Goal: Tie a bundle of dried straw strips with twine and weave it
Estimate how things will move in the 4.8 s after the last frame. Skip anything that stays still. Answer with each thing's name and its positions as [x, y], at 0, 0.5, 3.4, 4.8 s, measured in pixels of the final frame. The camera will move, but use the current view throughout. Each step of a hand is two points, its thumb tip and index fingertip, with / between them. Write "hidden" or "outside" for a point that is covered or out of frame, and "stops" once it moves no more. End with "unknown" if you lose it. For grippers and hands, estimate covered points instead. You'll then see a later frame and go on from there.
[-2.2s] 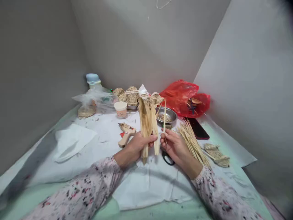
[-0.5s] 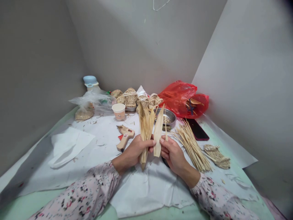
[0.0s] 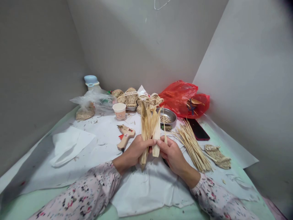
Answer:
bunch of thin corn husk strips: [165, 131] [167, 130] [165, 131] [284, 110]
left hand: [157, 142]/[154, 146] [158, 141]/[156, 145] [158, 138]/[158, 133] [156, 136]/[152, 139]
right hand: [159, 141]/[160, 146] [162, 141]/[164, 145] [157, 139]/[159, 144] [222, 124]/[220, 134]

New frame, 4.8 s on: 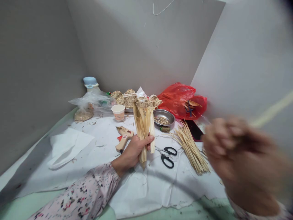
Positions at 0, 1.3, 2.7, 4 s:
bunch of thin corn husk strips: [270, 113] [164, 135] [181, 119] [163, 133]
left hand: [154, 137]/[151, 141] [156, 141]/[151, 149] [156, 139]/[153, 143] [152, 140]/[158, 135]
right hand: [216, 126]/[214, 135] [157, 141]/[156, 147] [175, 127]/[177, 131] [155, 142]/[152, 141]

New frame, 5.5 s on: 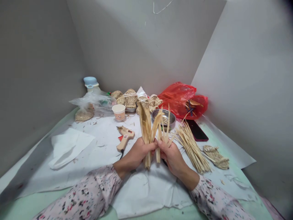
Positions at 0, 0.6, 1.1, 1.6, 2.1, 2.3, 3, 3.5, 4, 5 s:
bunch of thin corn husk strips: [166, 133] [168, 130] [166, 132] [167, 133] [167, 133] [167, 133] [191, 125] [218, 113] [163, 134] [165, 135]
left hand: [159, 144]/[156, 148] [158, 145]/[155, 147] [157, 142]/[154, 146] [156, 142]/[155, 147] [156, 141]/[153, 149] [157, 142]/[153, 149] [153, 137]/[153, 141] [153, 134]/[151, 139] [158, 140]/[156, 143] [158, 142]/[160, 138]
right hand: [159, 141]/[159, 146] [160, 140]/[162, 148] [159, 142]/[157, 146] [158, 143]/[159, 149] [158, 143]/[156, 148] [158, 144]/[157, 148] [181, 133]/[181, 135] [206, 118]/[211, 125] [154, 144]/[153, 151] [158, 140]/[156, 143]

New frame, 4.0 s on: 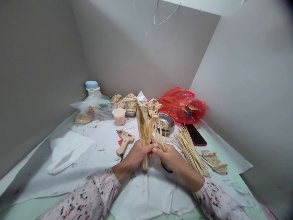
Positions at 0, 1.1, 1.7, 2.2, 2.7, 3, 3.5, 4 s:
bunch of thin corn husk strips: [162, 139] [164, 139] [166, 137] [164, 137] [163, 138] [164, 136] [220, 119] [167, 132]
left hand: [157, 144]/[155, 147] [157, 147]/[159, 142] [159, 147]/[160, 141] [158, 146]/[158, 139] [159, 146]/[160, 143] [159, 146]/[161, 143] [155, 142]/[153, 141] [156, 142]/[156, 139]
right hand: [153, 148]/[152, 156] [157, 145]/[156, 147] [157, 146]/[159, 149] [158, 146]/[162, 152] [157, 148]/[162, 153] [159, 148]/[163, 155] [212, 133]/[214, 143] [161, 140]/[163, 145]

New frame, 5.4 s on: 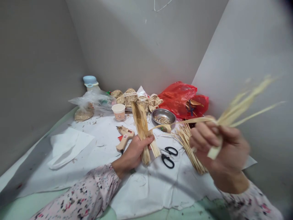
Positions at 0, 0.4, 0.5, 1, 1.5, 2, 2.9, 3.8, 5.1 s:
bunch of thin corn husk strips: [228, 117] [207, 114] [179, 124] [168, 132] [169, 132] [236, 113] [168, 132] hidden [169, 134]
left hand: [154, 137]/[152, 139] [154, 139]/[152, 142] [155, 141]/[152, 142] [156, 144]/[152, 148] [157, 142]/[156, 148] [155, 139]/[152, 143] [157, 143]/[153, 148] [159, 145]/[157, 148] [157, 142]/[152, 148]
right hand: [216, 127]/[218, 136] [193, 125]/[191, 128] [171, 131]/[170, 133] [157, 141]/[156, 146] [160, 143]/[161, 149] [226, 121]/[229, 128] [156, 142]/[158, 147] unknown

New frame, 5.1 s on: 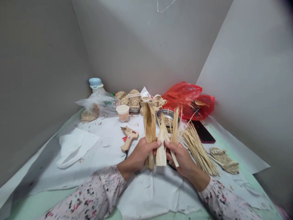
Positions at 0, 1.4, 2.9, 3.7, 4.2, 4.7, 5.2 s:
bunch of thin corn husk strips: [174, 135] [279, 120] [235, 120] [177, 134] [172, 136] [190, 126] [273, 110]
left hand: [162, 143]/[157, 149] [159, 141]/[154, 146] [160, 141]/[157, 145] [161, 143]/[158, 149] [162, 145]/[158, 151] [160, 142]/[159, 143] [160, 140]/[157, 144]
right hand: [165, 141]/[163, 148] [276, 123]/[286, 125] [223, 128]/[222, 134] [168, 137]/[168, 139] [163, 141]/[164, 153] [182, 133]/[182, 138] [270, 109]/[264, 122]

